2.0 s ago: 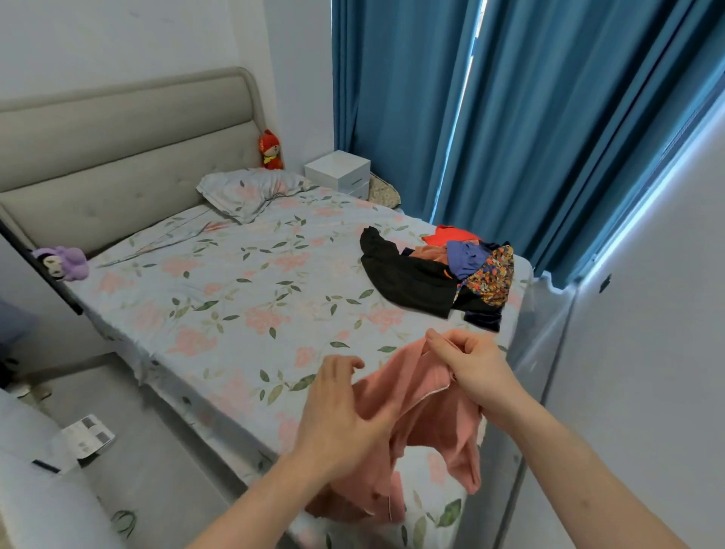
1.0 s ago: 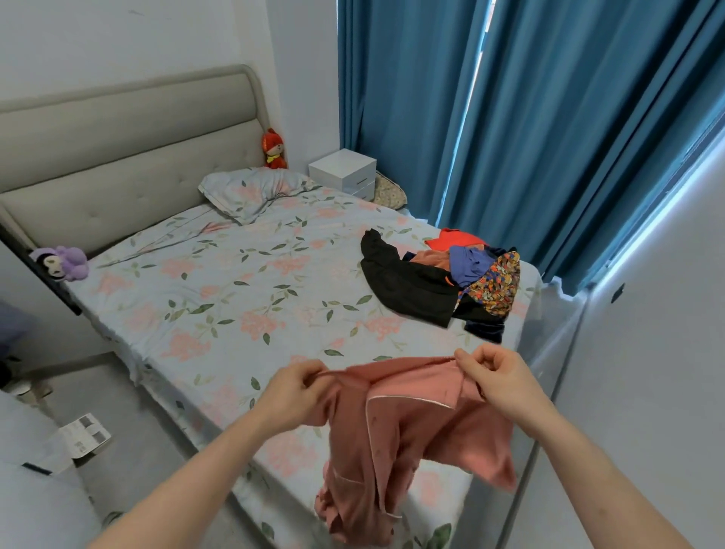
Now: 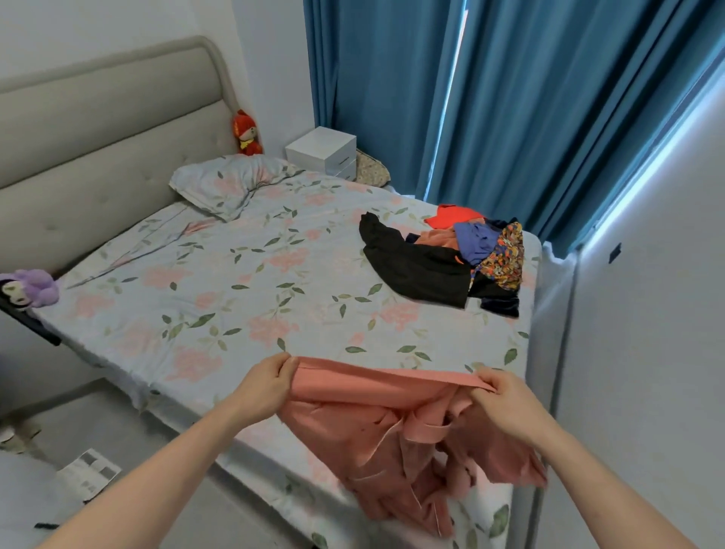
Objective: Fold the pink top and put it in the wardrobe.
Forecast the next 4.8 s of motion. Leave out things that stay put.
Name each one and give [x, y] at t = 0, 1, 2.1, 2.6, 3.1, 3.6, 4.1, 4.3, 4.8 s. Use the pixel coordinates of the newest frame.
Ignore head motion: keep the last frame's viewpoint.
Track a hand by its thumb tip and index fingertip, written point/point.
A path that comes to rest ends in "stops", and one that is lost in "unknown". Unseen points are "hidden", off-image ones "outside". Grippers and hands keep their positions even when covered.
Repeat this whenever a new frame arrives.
pink long-sleeved top: [402, 430] [381, 387] [377, 364] [391, 445] [389, 431] [384, 429] [390, 389] [391, 387] [397, 403]
left hand: [299, 358]/[286, 379] [267, 288]/[273, 295] [279, 353]/[276, 353] [298, 516]/[289, 507] [345, 399]/[338, 397] [366, 354]/[351, 340] [347, 299]/[355, 295] [345, 292]/[351, 288] [377, 358]/[383, 363]
right hand: [476, 392]/[483, 406] [495, 353]/[486, 353] [447, 400]/[437, 404] outside [416, 446]/[423, 436] [399, 364]/[419, 356] [417, 326]/[415, 325] [416, 319]/[423, 317] [431, 404]/[445, 393]

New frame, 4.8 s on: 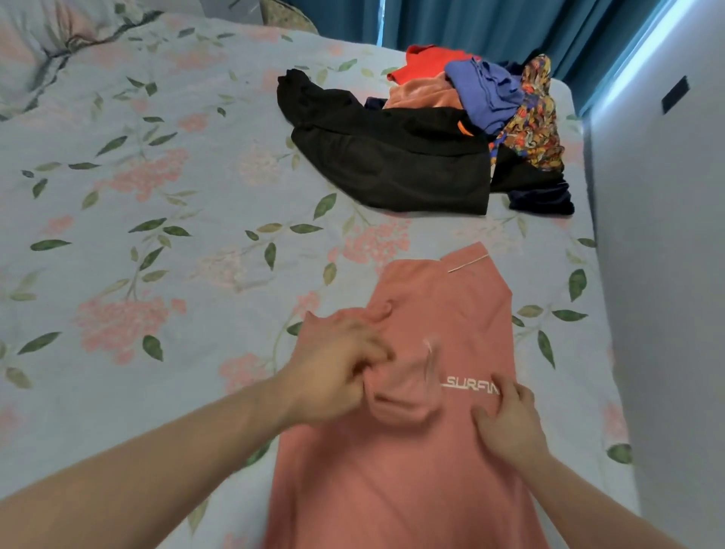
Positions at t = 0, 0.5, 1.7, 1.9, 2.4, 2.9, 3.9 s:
pink long-sleeved top: [413, 436] [421, 447] [429, 428] [427, 423] [437, 415] [430, 428] [409, 486]
left hand: [359, 377]/[376, 380] [355, 511]/[380, 515] [421, 413]/[353, 327] [421, 415]/[355, 327] [419, 411]/[352, 327] [416, 419]/[354, 328] outside
right hand: [475, 412]/[495, 381] [494, 446]/[506, 432] [506, 373]/[517, 367] [483, 290]/[514, 287] [657, 285]/[681, 291] [516, 335]/[519, 339] outside/[469, 534]

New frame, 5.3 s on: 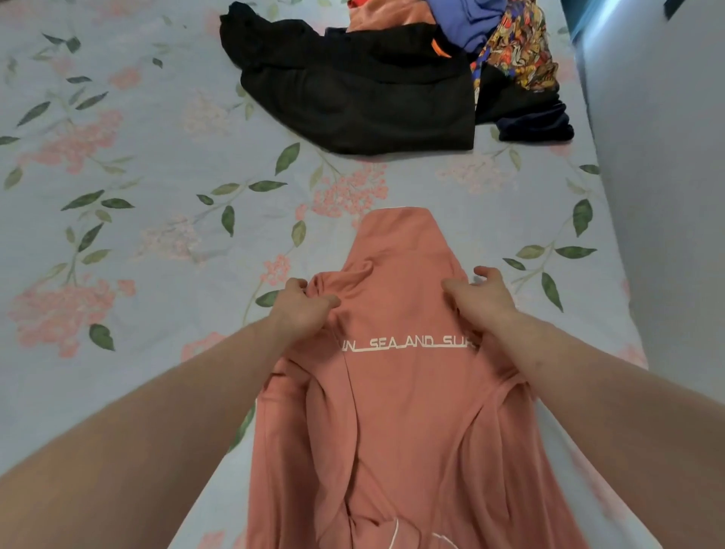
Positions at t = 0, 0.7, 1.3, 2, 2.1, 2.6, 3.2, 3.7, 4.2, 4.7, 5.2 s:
pink long-sleeved top: [402, 413] [402, 406] [394, 325] [389, 410] [389, 415] [389, 421] [387, 423] [389, 422] [388, 424] [389, 436] [389, 438]
left hand: [335, 298]/[303, 285] [315, 292]/[318, 295] [298, 181]/[319, 170] [302, 399]/[290, 341] [319, 375]/[287, 315] [329, 403]/[337, 394] [353, 395]/[326, 346] [368, 424]/[332, 371] [360, 423]/[333, 367] [377, 504]/[403, 448] [397, 505]/[404, 473]
right hand: [444, 280]/[476, 269] [452, 288]/[448, 284] [488, 193]/[462, 184] [439, 421]/[444, 398] [432, 399]/[439, 376] [462, 432]/[444, 429] [410, 416]/[445, 352] [408, 420]/[451, 370] [413, 418]/[443, 366] [460, 460]/[446, 402] [435, 470]/[430, 422]

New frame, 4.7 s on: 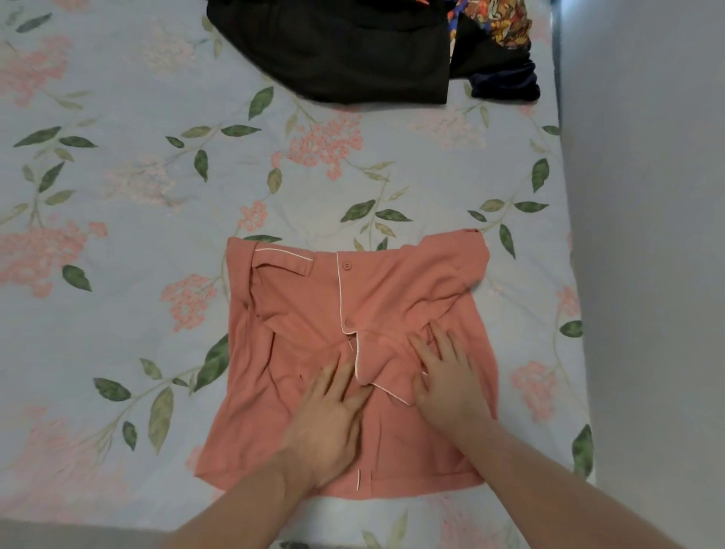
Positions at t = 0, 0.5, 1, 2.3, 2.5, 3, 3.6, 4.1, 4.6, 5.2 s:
pink long-sleeved top: [360, 362] [360, 363] [362, 368] [363, 277] [362, 278] [363, 272] [357, 282] [355, 285] [364, 283] [363, 279]
left hand: [349, 415]/[373, 371] [366, 412]/[372, 390] [260, 458]/[220, 461] [259, 235]/[254, 229] [346, 295]/[346, 259] [330, 227]/[319, 236] [366, 285]/[365, 246] [361, 291]/[363, 248] [362, 288]/[364, 247] [316, 292]/[322, 268]
right hand: [420, 379]/[411, 335] [399, 388]/[396, 351] [470, 447]/[496, 437] [460, 246]/[464, 223] [427, 295]/[433, 245] [438, 244]/[435, 212] [411, 280]/[427, 247] [410, 283]/[423, 253] [447, 260]/[498, 243] [448, 256]/[456, 253]

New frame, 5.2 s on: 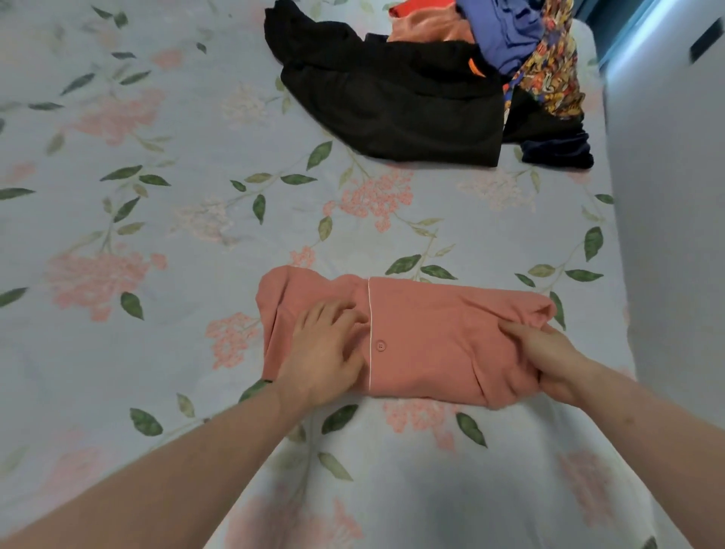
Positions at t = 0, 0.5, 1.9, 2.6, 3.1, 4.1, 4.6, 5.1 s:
pink long-sleeved top: [406, 337] [359, 327] [320, 326] [330, 326] [312, 459] hidden hidden hidden
left hand: [359, 349]/[365, 323] [320, 316]/[328, 302] [291, 297]/[249, 271] [316, 319]/[256, 302] [262, 449]/[237, 417] unknown
right hand: [497, 323]/[504, 319] [407, 267]/[411, 260] [314, 360]/[348, 309] [329, 346]/[364, 307] [351, 456]/[380, 403] unknown

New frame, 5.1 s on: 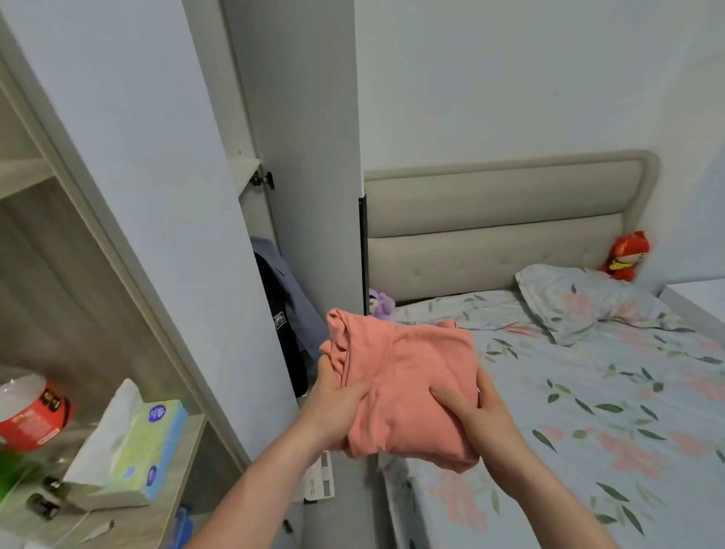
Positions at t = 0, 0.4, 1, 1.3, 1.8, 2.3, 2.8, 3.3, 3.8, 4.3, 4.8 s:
pink long-sleeved top: [403, 387] [364, 254] [298, 161] [274, 141] [233, 132] [216, 141] [203, 150] [170, 158] [139, 160] [124, 160] [140, 151]
left hand: [376, 376]/[348, 347] [346, 252]/[318, 239] [284, 160]/[273, 158] [262, 146]/[240, 148] [226, 140]/[184, 151] [224, 153]/[183, 157] [241, 173]/[218, 165] [243, 172]/[219, 171] [244, 182]/[226, 189] [243, 186]/[228, 194] [244, 169]/[221, 172]
right hand: [433, 385]/[451, 355] [384, 255]/[404, 250] [322, 165]/[336, 165] [299, 141]/[310, 135] [246, 122]/[248, 115] [230, 128]/[221, 123] [211, 143]/[200, 142] [178, 150]/[171, 150] [150, 150]/[141, 150] [137, 154]/[125, 146] [177, 168]/[162, 156]

